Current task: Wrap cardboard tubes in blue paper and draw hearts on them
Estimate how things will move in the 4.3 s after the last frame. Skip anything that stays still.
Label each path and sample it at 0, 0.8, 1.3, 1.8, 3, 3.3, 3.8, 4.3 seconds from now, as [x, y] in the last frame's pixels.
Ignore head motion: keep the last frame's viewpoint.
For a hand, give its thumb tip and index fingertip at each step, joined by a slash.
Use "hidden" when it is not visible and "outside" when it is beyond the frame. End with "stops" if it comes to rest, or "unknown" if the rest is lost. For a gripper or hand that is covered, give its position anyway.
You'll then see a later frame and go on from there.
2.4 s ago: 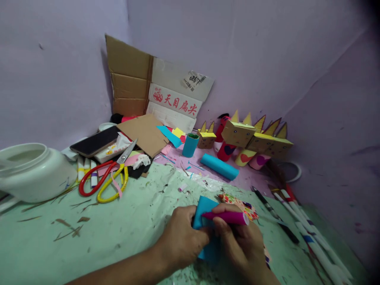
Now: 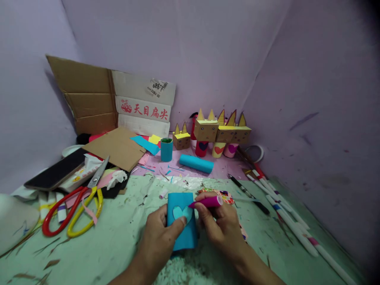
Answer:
magenta marker: [206, 203] [204, 204] [202, 207] [205, 203] [207, 205] [214, 201] [204, 208] [211, 200]
right hand: [197, 204]/[194, 205] [197, 206]/[194, 206] [194, 209]/[191, 213] [197, 204]/[194, 206] [197, 207]/[194, 208] [203, 203]/[202, 204] [193, 211]/[191, 215] [201, 201]/[199, 203]

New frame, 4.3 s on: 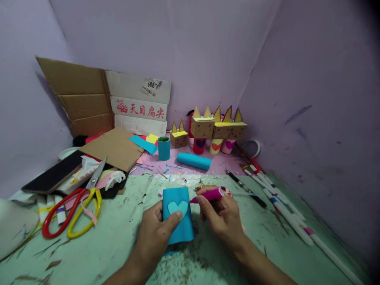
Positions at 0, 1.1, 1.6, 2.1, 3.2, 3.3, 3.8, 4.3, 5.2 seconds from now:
flattened blue paper-wrapped tube: [178, 215] [173, 213] [173, 212] [177, 215] [177, 233] [177, 234] [176, 235] stops
light blue paper heart: [178, 209] [173, 207] [174, 207] [177, 209] [176, 228] stops
magenta marker: [208, 196] [198, 209] [193, 213] [197, 199] [222, 198] [212, 226] [189, 250] [185, 248] [186, 246]
left hand: [184, 208]/[181, 211] [180, 207]/[175, 211] [179, 208]/[174, 212] [184, 209]/[179, 208] [179, 222]/[173, 217] [180, 224]/[173, 218] [180, 224]/[171, 218] [179, 222]/[171, 220] [177, 223]/[168, 222]
right hand: [197, 197]/[196, 199] [189, 213]/[187, 218] [183, 218]/[181, 222] [185, 210]/[189, 189] [211, 196]/[205, 193] [200, 222]/[194, 219] [179, 248]/[165, 243] [176, 246]/[164, 242] [177, 244]/[166, 242]

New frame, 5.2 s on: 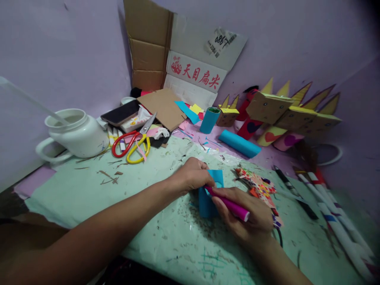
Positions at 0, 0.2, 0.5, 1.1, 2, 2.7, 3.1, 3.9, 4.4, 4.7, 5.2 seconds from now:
right hand: [216, 200]/[210, 193] [214, 199]/[209, 193] [214, 200]/[210, 195] [215, 200]/[211, 197] [220, 199]/[218, 202] [217, 203]/[211, 197] [218, 201]/[214, 202] [219, 201]/[213, 199] stops

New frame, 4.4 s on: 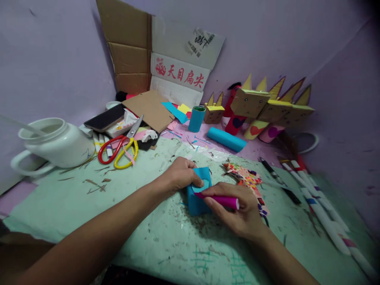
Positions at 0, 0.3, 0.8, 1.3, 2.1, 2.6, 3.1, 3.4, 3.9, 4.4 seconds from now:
magenta marker: [218, 200] [216, 200] [216, 201] [220, 198] [223, 198] [222, 198] [222, 195] [226, 189] [237, 186] [237, 193]
right hand: [206, 199]/[200, 196] [204, 200]/[198, 194] [204, 199]/[199, 197] [206, 198]/[203, 200] [210, 196]/[205, 198] [211, 196]/[206, 201] [211, 193]/[207, 200] [215, 188]/[212, 195] [226, 182]/[222, 188] [225, 186]/[220, 188]

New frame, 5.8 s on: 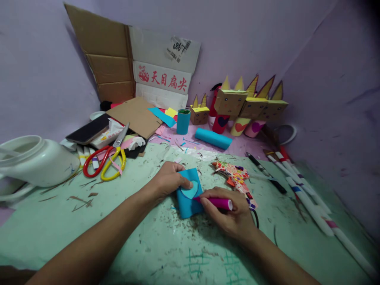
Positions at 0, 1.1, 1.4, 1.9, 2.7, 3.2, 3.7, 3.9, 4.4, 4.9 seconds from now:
flattened blue paper-wrapped tube: [189, 193] [190, 193] [190, 193] [191, 193] [191, 193] [191, 192] [193, 181] [201, 172] [202, 171] [199, 169]
light blue paper heart: [189, 189] [190, 189] [190, 189] [189, 189] [190, 189] [191, 189] [193, 176] [190, 175] [190, 187] [189, 192]
magenta marker: [214, 203] [215, 186] [217, 187] [219, 191] [220, 191] [230, 183] [214, 178] [222, 176] stops
left hand: [194, 186]/[187, 181] [194, 185]/[187, 181] [194, 186]/[188, 181] [194, 186]/[187, 181] [194, 186]/[187, 181] [196, 186]/[188, 180] [198, 172]/[192, 160] [197, 170]/[190, 156] [197, 184]/[195, 165] [206, 189]/[203, 174]
right hand: [202, 200]/[199, 202] [204, 183]/[201, 182] [207, 183]/[204, 183] [208, 186]/[205, 188] [209, 186]/[206, 187] [218, 181]/[214, 175] [201, 189]/[203, 167] [205, 183]/[210, 162] [206, 181]/[212, 161] [203, 182]/[210, 162]

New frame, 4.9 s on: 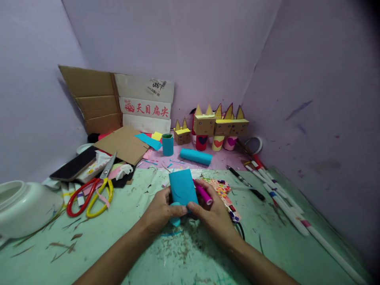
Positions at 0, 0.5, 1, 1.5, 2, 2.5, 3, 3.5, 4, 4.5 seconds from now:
flattened blue paper-wrapped tube: [183, 191] [186, 200] [186, 199] [186, 199] [186, 199] [186, 199] [186, 199] [184, 193] [182, 189] [190, 180]
light blue paper heart: [175, 216] [174, 226] [175, 226] [175, 225] [175, 225] [175, 225] [175, 225] [174, 221] [175, 218] [171, 194]
magenta marker: [203, 194] [224, 190] [215, 192] [214, 193] [214, 194] [215, 195] [214, 193] [222, 191] [202, 192] [210, 187]
left hand: [190, 211]/[188, 194] [188, 217]/[186, 203] [190, 218]/[189, 203] [189, 217]/[189, 204] [189, 216]/[188, 203] [188, 217]/[187, 203] [189, 217]/[189, 202] [188, 210]/[185, 197] [188, 206]/[184, 191] [175, 184]/[171, 182]
right hand: [187, 203]/[194, 182] [222, 184]/[213, 186] [210, 190]/[205, 190] [209, 191]/[204, 192] [209, 190]/[205, 194] [210, 191]/[206, 195] [209, 191]/[203, 192] [217, 187]/[213, 187] [188, 203]/[192, 181] [196, 194]/[201, 176]

